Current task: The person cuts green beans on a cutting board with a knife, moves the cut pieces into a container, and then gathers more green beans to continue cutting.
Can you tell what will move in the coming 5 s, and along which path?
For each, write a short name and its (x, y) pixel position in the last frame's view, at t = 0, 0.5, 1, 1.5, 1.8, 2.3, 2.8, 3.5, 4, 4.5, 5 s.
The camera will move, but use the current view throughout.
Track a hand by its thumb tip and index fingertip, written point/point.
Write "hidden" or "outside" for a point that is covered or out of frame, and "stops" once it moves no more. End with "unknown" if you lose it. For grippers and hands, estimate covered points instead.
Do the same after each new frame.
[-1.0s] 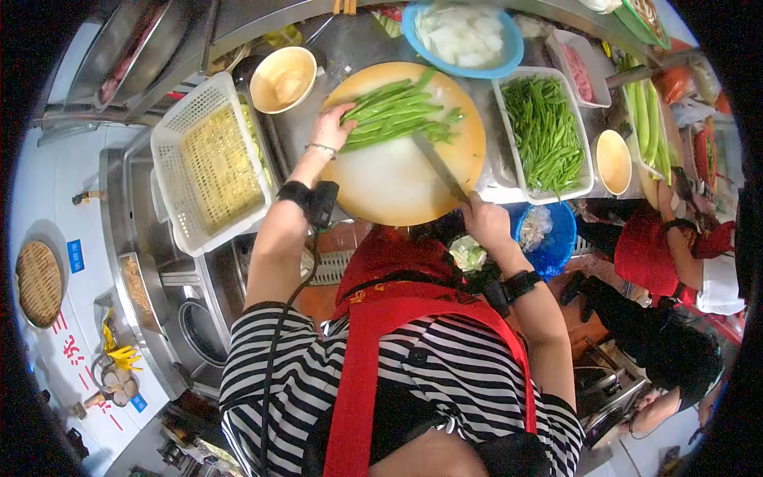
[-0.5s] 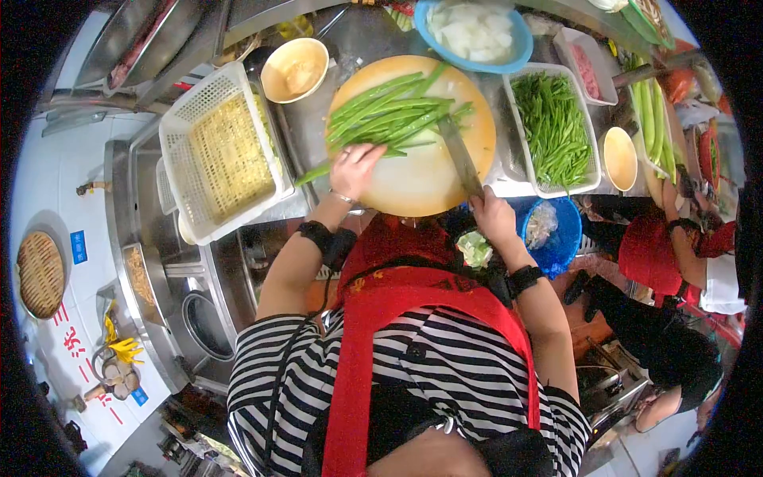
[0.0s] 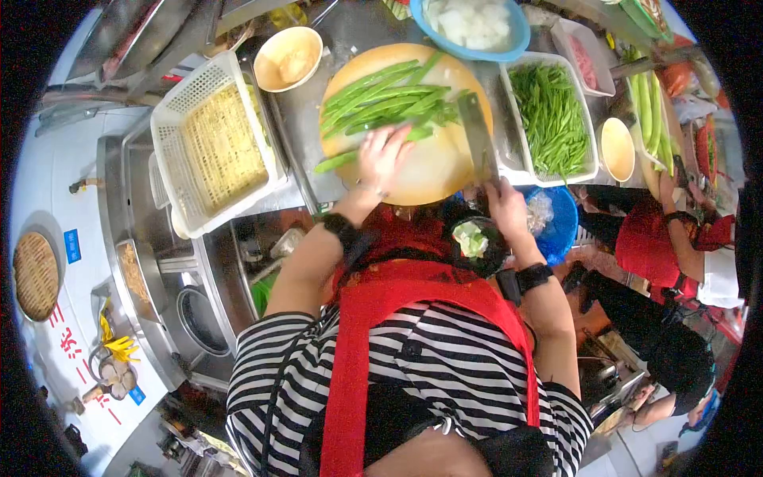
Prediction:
kitchen cleaver: (479, 145) (482, 146) (455, 164) (448, 162) (443, 164) (437, 164) (427, 163) (420, 167) (418, 167) (412, 165) (400, 167)
small bunch of green beans: (367, 149) (374, 160) (381, 167) (379, 171) (381, 170) (388, 169) (395, 169) (402, 167) (408, 166) stops
left hand: (410, 147)/(406, 128) (399, 176)/(410, 160) (397, 175)/(396, 161) (377, 178)/(378, 172) (374, 182)/(379, 173) (384, 177)/(388, 169) (372, 178)/(376, 173) (370, 181)/(369, 171) (378, 180)/(381, 174) (371, 180)/(367, 171) (371, 185)/(368, 175)
right hand: (487, 184)/(495, 186) (493, 185)/(501, 186) (486, 197)/(494, 192) (485, 188)/(494, 183) (479, 187)/(490, 182) (473, 185)/(485, 182) (466, 184)/(472, 175) (459, 189)/(466, 182) (457, 186)/(466, 181) (451, 184)/(460, 180) (438, 184)/(447, 180)

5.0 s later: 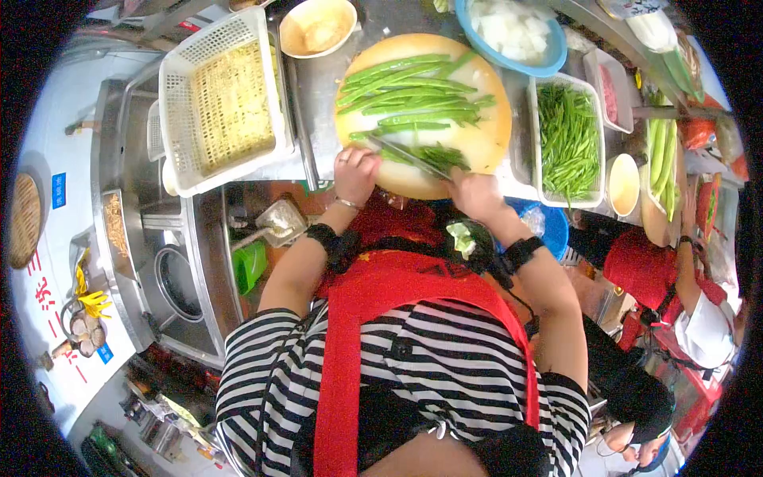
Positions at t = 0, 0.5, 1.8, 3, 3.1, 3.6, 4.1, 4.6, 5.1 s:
kitchen cleaver: (412, 159) (404, 163) (596, 196) (490, 159) (491, 159) (465, 167) (454, 162) (443, 158) (437, 158)
small bunch of green beans: (422, 157) (427, 157) (588, 172) hidden hidden hidden hidden hidden hidden
small bunch of green beans: (401, 126) (401, 126) (401, 126) (412, 122) (404, 129) (407, 153) (407, 155) (411, 153) (415, 153)
left hand: (378, 171)/(377, 160) (372, 166)/(371, 162) (598, 154)/(600, 136) (398, 134)/(404, 126) (395, 138)/(403, 129) (382, 157)/(392, 149) (379, 158)/(391, 151) (385, 156)/(396, 148) (389, 157)/(396, 149)
right hand: (448, 183)/(457, 180) (437, 189)/(448, 185) (585, 208)/(584, 208) (507, 201)/(513, 200) (507, 200)/(513, 200) (496, 202)/(504, 202) (486, 194)/(496, 190) (474, 188)/(484, 187) (472, 188)/(480, 188)

